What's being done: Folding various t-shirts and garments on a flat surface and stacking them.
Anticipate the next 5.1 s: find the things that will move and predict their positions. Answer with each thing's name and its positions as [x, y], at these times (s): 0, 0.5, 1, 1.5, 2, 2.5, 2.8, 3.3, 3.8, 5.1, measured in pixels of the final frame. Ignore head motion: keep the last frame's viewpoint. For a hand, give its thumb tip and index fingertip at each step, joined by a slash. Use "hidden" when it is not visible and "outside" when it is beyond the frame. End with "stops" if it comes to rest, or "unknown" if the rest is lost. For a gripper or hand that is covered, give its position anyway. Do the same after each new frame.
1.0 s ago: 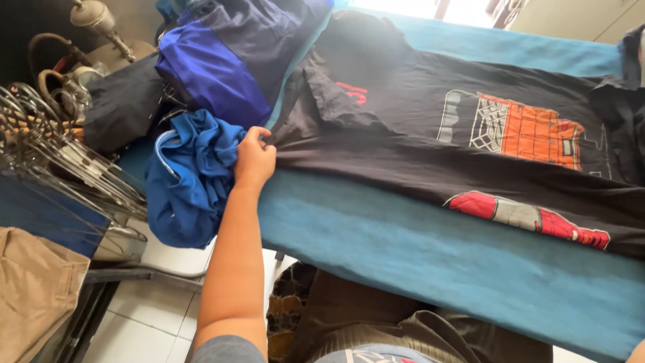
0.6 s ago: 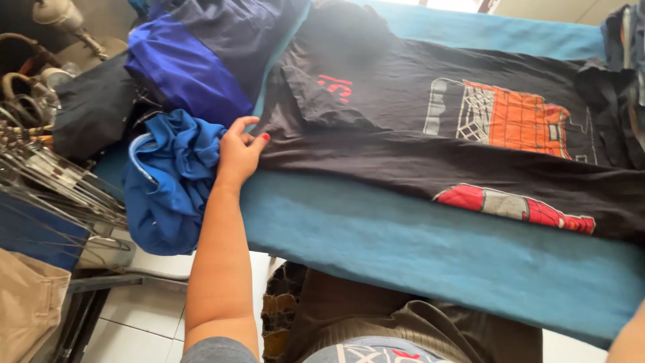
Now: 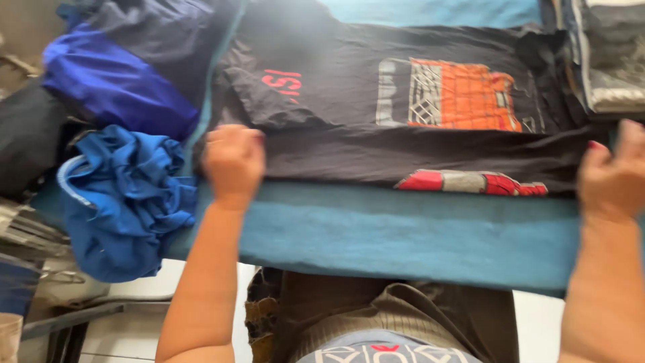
black graphic t-shirt: [388, 111] [391, 112] [395, 110] [381, 117] [381, 111] [380, 116] [388, 110] [395, 106] [405, 107] [392, 109]
left hand: [258, 141]/[257, 142] [398, 180]/[397, 148] [418, 172]/[442, 154] [488, 181]/[503, 152] [535, 190]/[556, 167] [537, 194]/[547, 144] [481, 162]/[491, 144] [443, 170]/[440, 135] [377, 161]/[372, 130] [297, 154]/[260, 126]

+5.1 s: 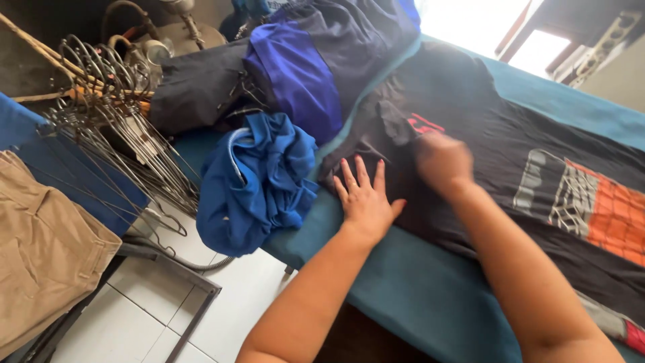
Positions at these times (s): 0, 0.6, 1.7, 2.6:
black graphic t-shirt: [524, 202] [521, 192] [534, 191] [537, 206]
left hand: [404, 203]/[379, 163] [407, 206]/[380, 164] [423, 191]/[399, 144] [429, 134]/[432, 107]
right hand: [424, 150]/[421, 143] [401, 132]/[397, 112] [430, 128]/[438, 109] [426, 148]/[431, 124]

